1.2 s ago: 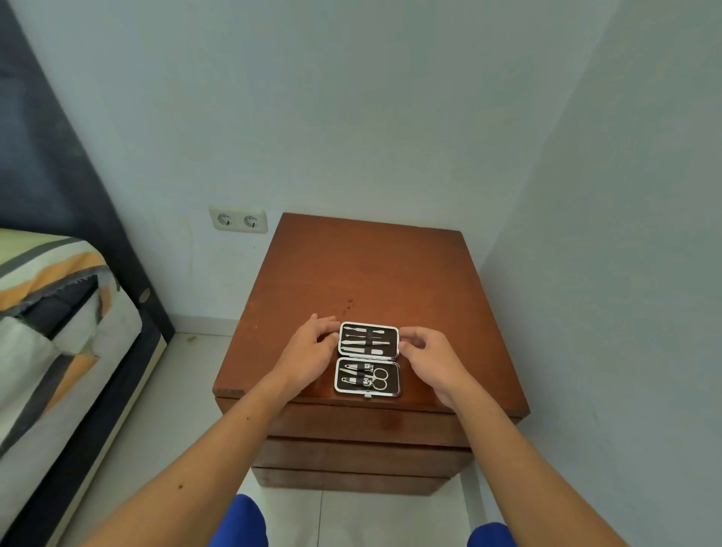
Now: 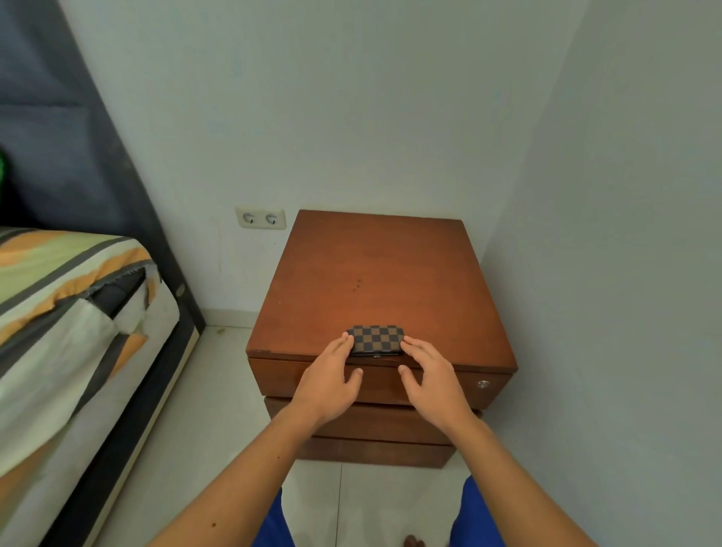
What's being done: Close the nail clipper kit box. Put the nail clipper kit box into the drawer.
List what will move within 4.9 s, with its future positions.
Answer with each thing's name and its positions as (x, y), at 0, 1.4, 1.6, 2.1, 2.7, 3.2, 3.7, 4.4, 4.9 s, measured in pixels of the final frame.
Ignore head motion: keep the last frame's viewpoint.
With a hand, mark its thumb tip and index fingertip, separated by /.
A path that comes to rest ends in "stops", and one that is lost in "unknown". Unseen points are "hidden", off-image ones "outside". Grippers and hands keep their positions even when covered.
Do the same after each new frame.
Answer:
checkered nail clipper kit box: (376, 341) (375, 340) (375, 340) (375, 340) (375, 340) (375, 340) (375, 340) (368, 375) (362, 418)
brown wooden drawer with lock: (378, 383) (378, 383) (373, 382) (376, 394) (378, 430) (381, 450) (374, 451) stops
left hand: (360, 362)/(349, 328) (289, 336)/(273, 312) (274, 349)/(256, 338) (259, 372)/(258, 362) (235, 431)/(224, 418) (232, 438)/(220, 419) (303, 361)/(298, 338) (338, 334)/(327, 307) (337, 333)/(327, 307)
right hand: (402, 365)/(401, 340) (462, 359)/(491, 332) (478, 358)/(520, 350) (486, 390)/(510, 375) (510, 461)/(536, 438) (515, 465)/(534, 438) (406, 375)/(420, 345) (376, 400)/(369, 355) (373, 442)/(364, 401)

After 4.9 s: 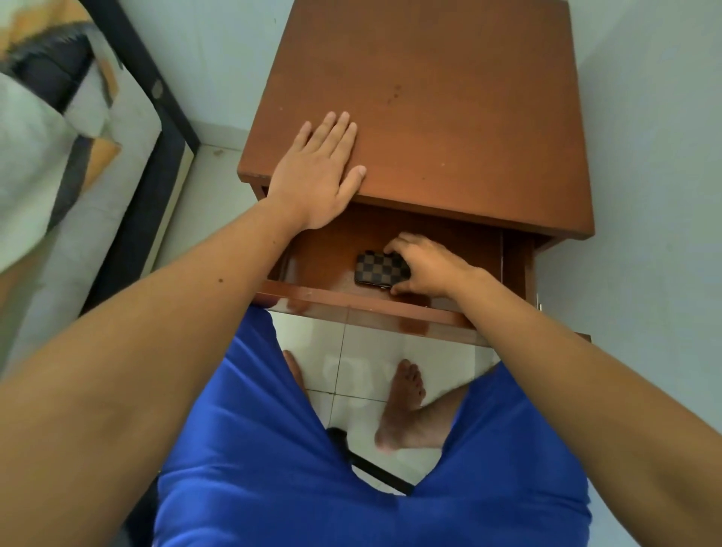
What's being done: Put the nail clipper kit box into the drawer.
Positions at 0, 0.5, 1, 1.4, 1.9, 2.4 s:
brown wooden drawer with lock: (393, 308) (393, 308) (391, 290) (393, 249) (386, 230) (398, 234)
left hand: (363, 162)/(350, 122) (364, 162)/(351, 122) (364, 162)/(352, 121) (363, 162)/(352, 120) (361, 163)/(350, 121) (383, 141)/(368, 97)
right hand: (390, 294)/(385, 250) (391, 299)/(400, 236) (395, 295)/(425, 195) (407, 235)/(428, 199) (412, 212)/(427, 201) (423, 145)/(455, 111)

